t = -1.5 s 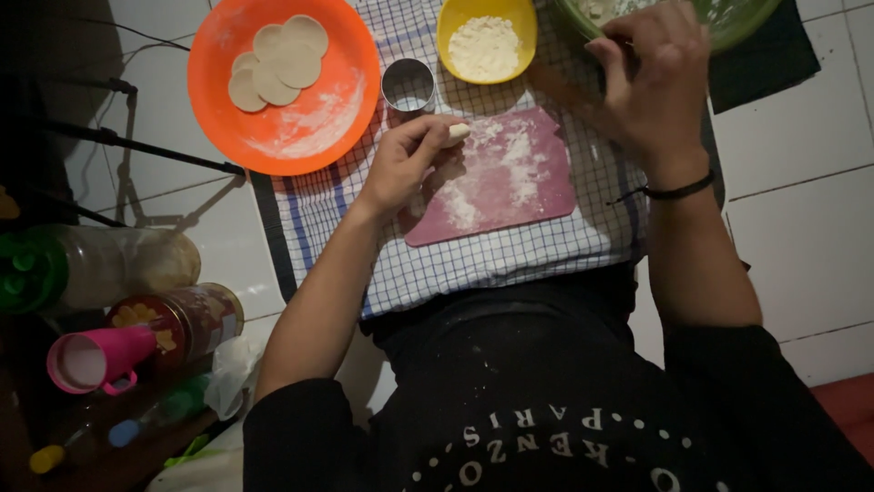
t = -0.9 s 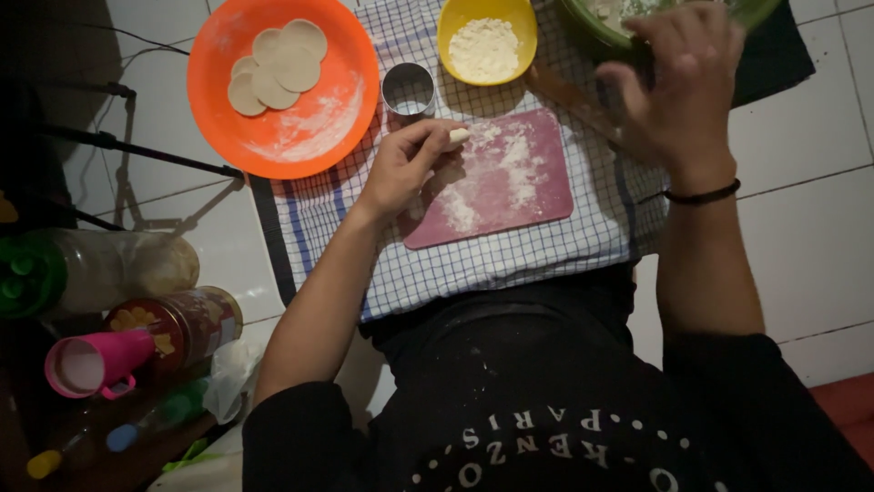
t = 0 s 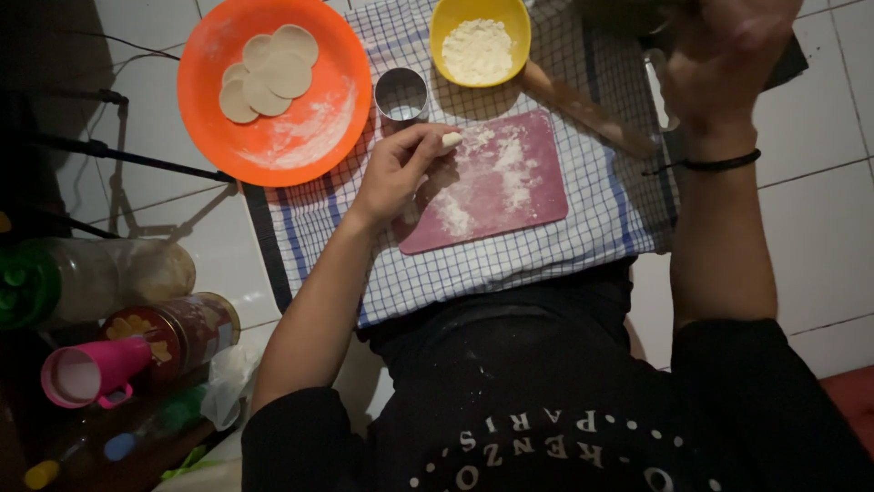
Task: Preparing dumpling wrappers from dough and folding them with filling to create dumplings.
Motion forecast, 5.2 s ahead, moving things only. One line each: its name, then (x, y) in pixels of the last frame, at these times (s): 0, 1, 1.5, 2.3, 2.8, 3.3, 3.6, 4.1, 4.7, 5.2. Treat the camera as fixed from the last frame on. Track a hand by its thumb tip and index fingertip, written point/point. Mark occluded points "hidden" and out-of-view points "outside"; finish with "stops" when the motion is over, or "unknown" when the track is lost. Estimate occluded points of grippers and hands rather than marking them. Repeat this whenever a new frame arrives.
small lump of dough: (451, 139) hidden hidden (470, 155) (434, 134) stops
left hand: (437, 139)/(457, 136) (615, 260)/(606, 234) (614, 254)/(615, 225) (470, 167)/(480, 145) (438, 142)/(448, 127) (437, 144)/(447, 132) (427, 138)/(440, 128) (426, 138)/(439, 125) stops

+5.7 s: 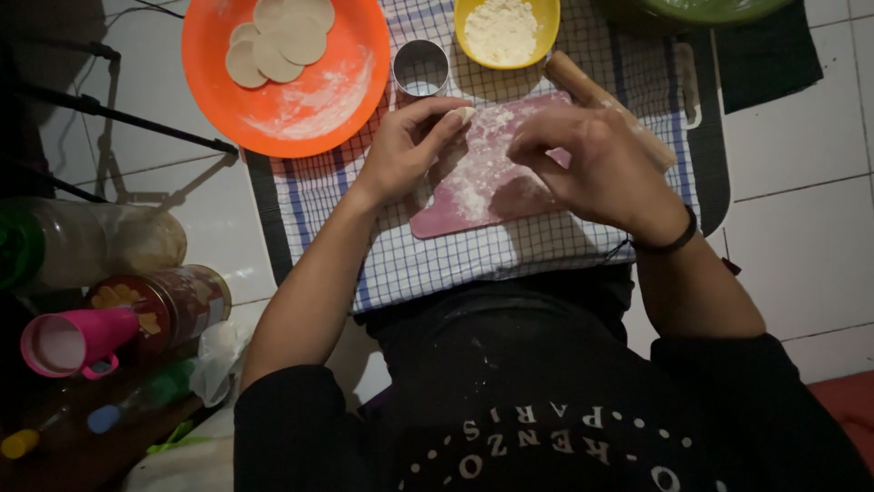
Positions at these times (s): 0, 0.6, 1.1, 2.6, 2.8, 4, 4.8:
small lump of dough: (464, 113) (463, 110) (459, 127) (557, 135) (549, 142) (551, 143) (543, 135)
left hand: (458, 122)/(471, 111) (455, 119)/(470, 109) (462, 146)/(468, 114) (468, 127)/(471, 119) stops
right hand: (522, 160)/(512, 148) (514, 44)/outside (499, 32)/(499, 28) (550, 133)/(536, 152) (551, 138)/(535, 152) (552, 137)/(535, 137) (540, 142)/(535, 107)

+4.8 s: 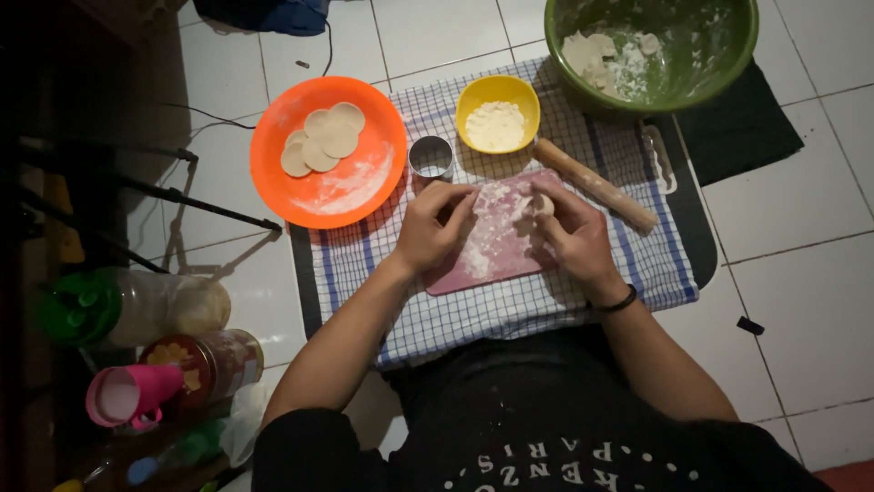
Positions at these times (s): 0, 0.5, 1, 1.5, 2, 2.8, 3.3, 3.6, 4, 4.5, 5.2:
small lump of dough: (542, 205) (554, 202) (553, 200) (552, 197) (554, 201) (552, 215) (567, 208) (565, 217) (564, 209) (565, 212) (565, 217)
right hand: (540, 211)/(532, 183) (563, 199)/(550, 217) (588, 208)/(583, 262) (534, 205)/(541, 177) (550, 200)/(548, 179) (544, 206)/(538, 199) (563, 201)/(546, 215) (545, 205)/(543, 226) (556, 201)/(544, 215) (562, 203)/(539, 216) (556, 201)/(548, 221)

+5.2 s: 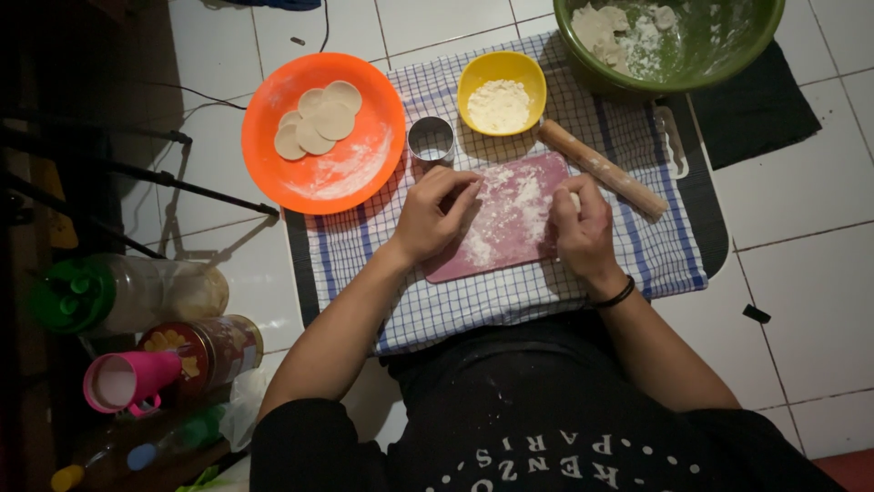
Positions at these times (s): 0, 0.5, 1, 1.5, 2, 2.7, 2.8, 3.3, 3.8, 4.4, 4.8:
small lump of dough: (574, 201) (572, 202) (572, 199) (572, 195) (573, 192) (567, 186) (564, 183) hidden hidden hidden hidden
right hand: (564, 185)/(556, 206) (558, 192)/(549, 184) (554, 190)/(547, 187) (575, 187)/(558, 238) (566, 185)/(553, 194) (545, 185)/(555, 173) (566, 178)/(561, 162) (576, 178)/(552, 174) (572, 193)/(550, 193) (583, 182)/(564, 212) (560, 182)/(557, 190)

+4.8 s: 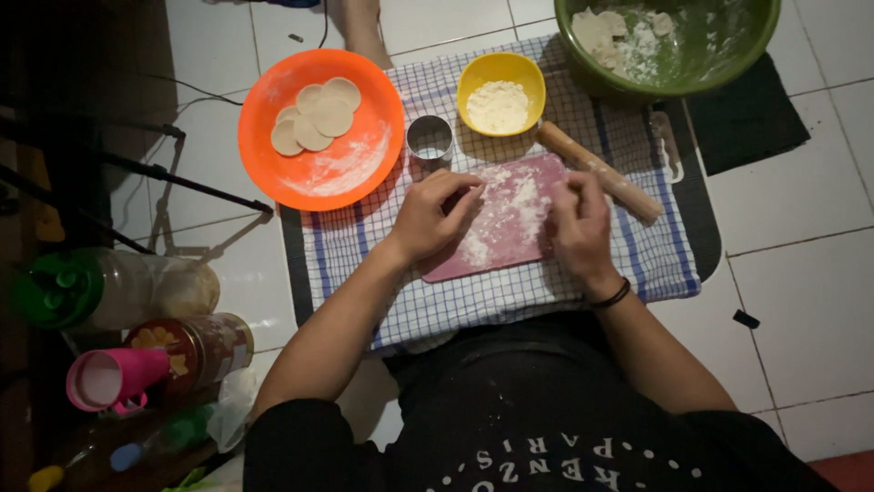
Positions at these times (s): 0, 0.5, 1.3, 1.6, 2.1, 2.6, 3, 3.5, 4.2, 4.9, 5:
small lump of dough: hidden (571, 194) (581, 189) (581, 191) hidden hidden hidden hidden hidden (554, 200) (558, 195)
right hand: (558, 186)/(555, 193) (546, 186)/(560, 167) (568, 181)/(567, 156) (582, 179)/(560, 156) (580, 179)/(562, 162) (568, 184)/(543, 178) (568, 187)/(546, 178) (571, 191)/(547, 188) (568, 215)/(556, 233) (549, 200)/(549, 162) (557, 194)/(548, 168)

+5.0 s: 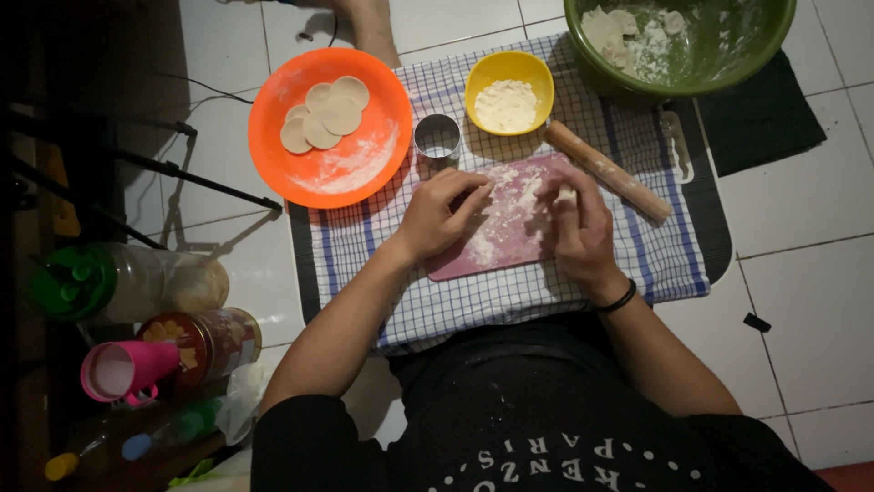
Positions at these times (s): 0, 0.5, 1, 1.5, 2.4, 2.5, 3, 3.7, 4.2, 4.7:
small lump of dough: (565, 194) (571, 200) (579, 192) (579, 191) (580, 190) (584, 197) (566, 194) (568, 187) hidden hidden
right hand: (564, 193)/(555, 167) (558, 195)/(569, 187) (577, 184)/(553, 190) (590, 197)/(579, 246) (551, 190)/(577, 163) (548, 191)/(579, 178) (546, 191)/(551, 181) (560, 190)/(559, 172) (566, 186)/(543, 185) (554, 189)/(543, 181)

